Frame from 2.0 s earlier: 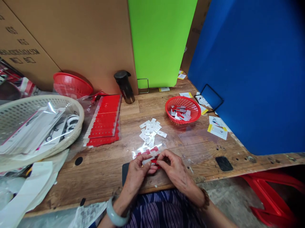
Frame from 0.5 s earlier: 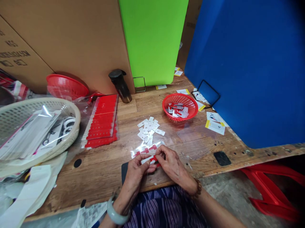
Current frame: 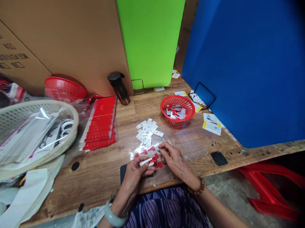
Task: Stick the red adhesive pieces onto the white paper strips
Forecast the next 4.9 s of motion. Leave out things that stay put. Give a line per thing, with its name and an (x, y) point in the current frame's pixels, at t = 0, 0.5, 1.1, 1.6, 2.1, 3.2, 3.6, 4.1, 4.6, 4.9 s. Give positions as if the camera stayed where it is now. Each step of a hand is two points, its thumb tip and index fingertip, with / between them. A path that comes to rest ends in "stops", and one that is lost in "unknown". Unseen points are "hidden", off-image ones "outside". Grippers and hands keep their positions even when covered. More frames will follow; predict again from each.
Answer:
white paper strip: (146, 161) (147, 163) (160, 126) hidden hidden hidden hidden hidden hidden hidden
white paper strip: hidden hidden hidden hidden (164, 134) (141, 155) (142, 151) (141, 151) (144, 154) (145, 158)
red adhesive piece: (153, 161) (153, 164) (164, 130) hidden hidden hidden hidden hidden hidden hidden
red adhesive piece: hidden hidden hidden hidden hidden hidden (151, 150) (151, 151) (154, 154) (149, 158)
left hand: (153, 162)/(149, 158) (153, 161)/(149, 161) (150, 158)/(149, 155) (154, 161)/(152, 156) (150, 150)/(153, 153) (143, 155)/(141, 154) (144, 151)/(141, 150) (143, 152)/(141, 150) (146, 156)/(144, 151) (146, 158)/(145, 153)
right hand: (161, 150)/(158, 150) (152, 156)/(154, 163) (165, 132)/(166, 132) (161, 136)/(161, 135) (173, 136)/(170, 139) (157, 147)/(155, 150) (157, 149)/(152, 150) (156, 152)/(156, 155) (157, 151)/(160, 152) (153, 154)/(154, 157)

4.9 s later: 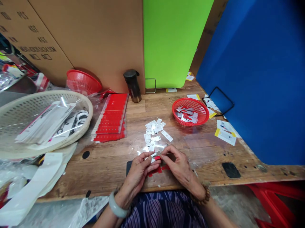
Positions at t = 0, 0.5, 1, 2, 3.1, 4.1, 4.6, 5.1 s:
left hand: (154, 157)/(153, 153) (155, 157)/(155, 153) (154, 158)/(154, 153) (158, 158)/(154, 153) (157, 160)/(154, 153) (155, 160)/(154, 154) (159, 159)/(155, 156) (162, 161)/(159, 156)
right hand: (162, 155)/(163, 157) (163, 155)/(162, 158) (162, 155)/(162, 158) (160, 157)/(161, 158) (162, 154)/(161, 156) (158, 153)/(157, 157) (155, 158)/(156, 160) (175, 130)/(178, 125)

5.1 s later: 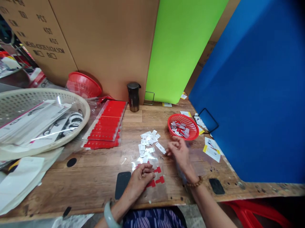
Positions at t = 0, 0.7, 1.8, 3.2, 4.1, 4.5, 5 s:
white paper strip: (161, 148) (159, 148) (152, 170) (149, 163) (149, 170) stops
left hand: (155, 173)/(152, 168) (156, 167)/(154, 166) (153, 170)/(150, 167) (153, 165)/(150, 160) (154, 174)/(151, 163) stops
right hand: (170, 143)/(172, 139) (166, 152)/(164, 151) (159, 173)/(156, 162) (163, 168)/(161, 172) (159, 168)/(160, 170) stops

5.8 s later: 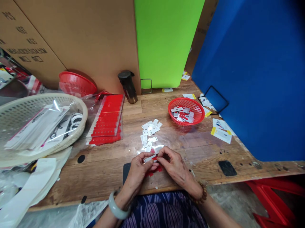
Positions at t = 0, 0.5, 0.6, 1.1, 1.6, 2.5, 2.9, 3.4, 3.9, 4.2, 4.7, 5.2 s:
white paper strip: (150, 158) (150, 158) (149, 159) (149, 159) (148, 160) (152, 164) hidden hidden hidden hidden hidden hidden
white paper strip: hidden hidden hidden hidden hidden hidden hidden (150, 142) (150, 143) (153, 154) (153, 164) (156, 166)
left hand: (158, 160)/(154, 154) (156, 160)/(152, 155) (156, 161)/(152, 155) (156, 161)/(152, 156) (156, 163)/(152, 158) (150, 168)/(150, 160) (150, 172)/(155, 165) (151, 171)/(155, 165) (152, 170)/(156, 164) (143, 154)/(150, 158) (157, 164)/(154, 161) (159, 168)/(156, 165)
right hand: (160, 158)/(160, 160) (160, 157)/(160, 160) (161, 156)/(160, 160) (160, 156)/(159, 159) (159, 156)/(156, 152) (159, 159)/(162, 160) (155, 142)/(153, 138) (154, 143)/(151, 141) (157, 140)/(157, 143) (165, 153)/(162, 157) (163, 167)/(159, 159) (163, 169)/(159, 164)

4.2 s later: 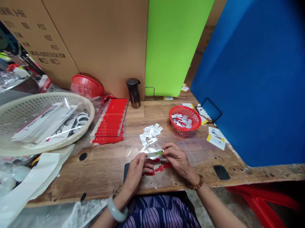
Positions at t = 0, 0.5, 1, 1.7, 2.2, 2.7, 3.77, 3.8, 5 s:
white paper strip: (155, 154) (154, 163) (157, 166) (159, 157) (159, 155) (158, 154) (153, 163) (153, 163) (150, 161)
red adhesive piece: (167, 165) (167, 165) (167, 165) (167, 165) (167, 166) (169, 172) (156, 164) (156, 164) (154, 162)
left hand: (145, 153)/(151, 158) (159, 163)/(155, 161) (160, 167)/(157, 164) (163, 159)/(159, 154) (161, 157)/(158, 153) (160, 157)/(158, 152) (155, 166)/(154, 159) (156, 166)/(154, 159) (156, 163)/(152, 158)
right hand: (166, 154)/(163, 157) (163, 167)/(160, 159) (164, 168)/(160, 163) (173, 164)/(170, 166) (173, 164)/(169, 165) (176, 168)/(176, 172) (161, 161)/(162, 163) (161, 161)/(162, 163) (159, 162)/(160, 165)

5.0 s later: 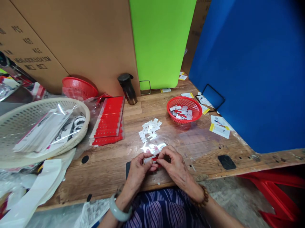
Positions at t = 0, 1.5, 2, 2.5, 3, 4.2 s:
white paper strip: (149, 158) (148, 162) (147, 164) hidden hidden hidden
left hand: (156, 160)/(152, 155) (155, 163)/(152, 158) (154, 164)/(153, 161) (150, 157)/(148, 155) (150, 156)/(148, 155) (154, 162)/(154, 165)
right hand: (159, 159)/(160, 162) (159, 153)/(157, 156) (152, 160)/(155, 164) (163, 125)/(163, 125) (153, 133)/(151, 123) (158, 162)/(156, 157)

